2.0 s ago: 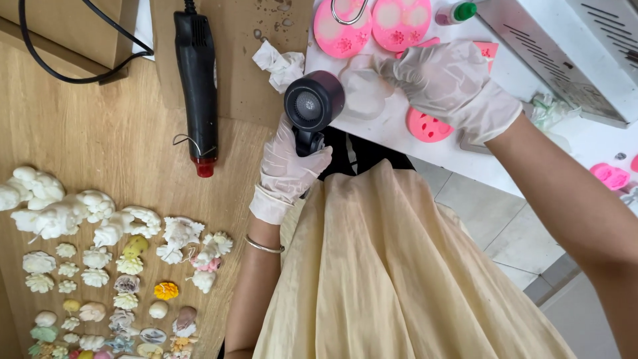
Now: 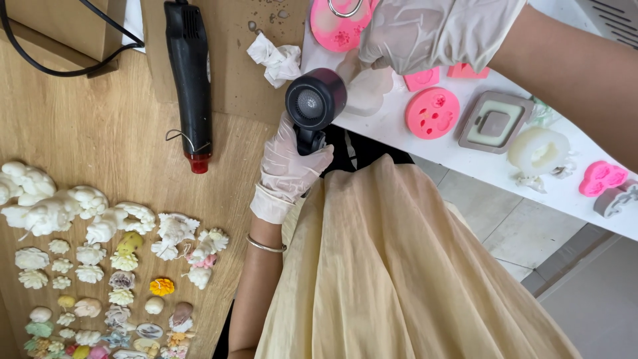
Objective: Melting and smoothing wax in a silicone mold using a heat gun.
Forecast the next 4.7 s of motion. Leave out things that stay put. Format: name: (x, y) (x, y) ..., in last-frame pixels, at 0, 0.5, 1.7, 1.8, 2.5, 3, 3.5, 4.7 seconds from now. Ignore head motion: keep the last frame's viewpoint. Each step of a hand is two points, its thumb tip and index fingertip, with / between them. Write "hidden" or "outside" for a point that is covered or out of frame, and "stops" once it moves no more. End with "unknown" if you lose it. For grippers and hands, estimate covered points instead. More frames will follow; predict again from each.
small yellow-handled spatula: hidden (404, 53) hidden hidden (392, 69) (476, 16) hidden (398, 117)
right hand: (445, 6)/(434, 12) (412, 63)/(404, 35) outside/(515, 16) outside/(504, 18) (368, 77)/(383, 47) (443, 20)/(448, 23) outside (404, 131)/(400, 109)

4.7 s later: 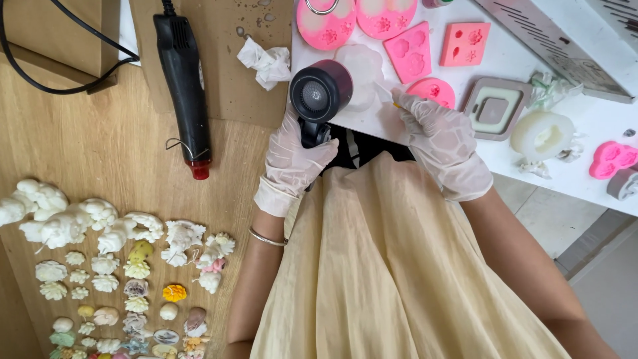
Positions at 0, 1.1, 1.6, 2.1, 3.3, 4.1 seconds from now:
small yellow-handled spatula: (395, 103) (389, 105) (392, 104) (389, 99) (382, 89) (385, 87)
right hand: (403, 116)/(396, 94) (401, 115)/(391, 95) (411, 118)/(393, 93) (402, 111)/(388, 93) (425, 85)/(386, 81) (417, 82)/(386, 81)

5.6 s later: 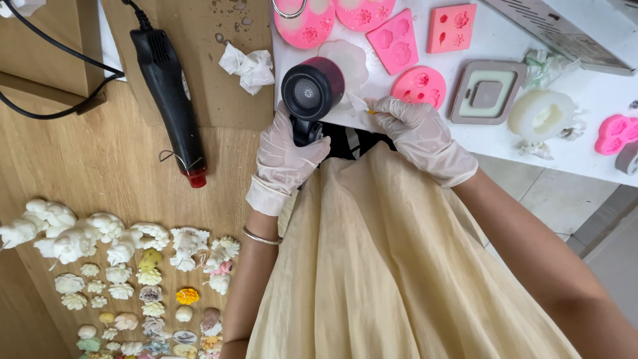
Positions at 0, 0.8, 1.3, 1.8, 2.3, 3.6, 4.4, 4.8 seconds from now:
dark handheld fan: (311, 97) (316, 101) (319, 102) (319, 101) (316, 103) (315, 104) (287, 97) (300, 94)
small yellow-handled spatula: (371, 112) (368, 118) (369, 120) (366, 120) (368, 127) (354, 122) (386, 122) (350, 118)
left hand: (327, 139)/(294, 92) (330, 142)/(306, 102) (332, 143)/(308, 104) (332, 143)/(307, 103) (331, 144)/(306, 96) (331, 144)/(317, 105) (318, 138)/(302, 99) (323, 133)/(306, 94)
right hand: (381, 116)/(372, 104) (375, 126)/(370, 113) (374, 126)/(367, 111) (368, 128)/(364, 112) (375, 141)/(369, 121) (363, 135)/(359, 121) (387, 131)/(387, 115) (356, 132)/(353, 114)

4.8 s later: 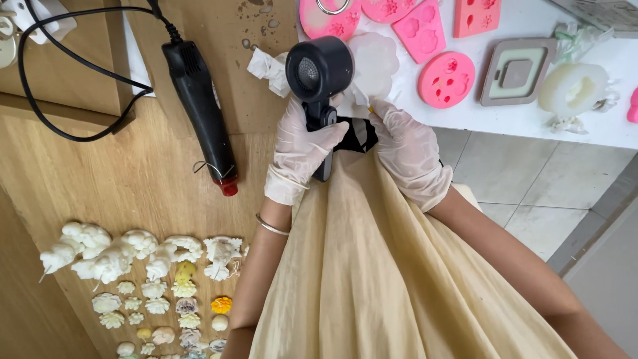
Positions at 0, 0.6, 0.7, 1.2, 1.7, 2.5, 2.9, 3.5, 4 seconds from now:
small yellow-handled spatula: (370, 108) (365, 108) (368, 108) (374, 105) (398, 98) (380, 77) (378, 80) (379, 74) (399, 71)
left hand: (343, 123)/(325, 84) (348, 124)/(332, 90) (349, 125)/(332, 89) (343, 132)/(328, 94) stops
right hand: (376, 121)/(372, 103) (372, 123)/(367, 111) (374, 120)/(372, 109) (382, 120)/(378, 109) (400, 107)/(400, 91) (404, 76)/(384, 66) (403, 70)/(386, 64) (402, 56)/(410, 47) (423, 64)/(407, 60)

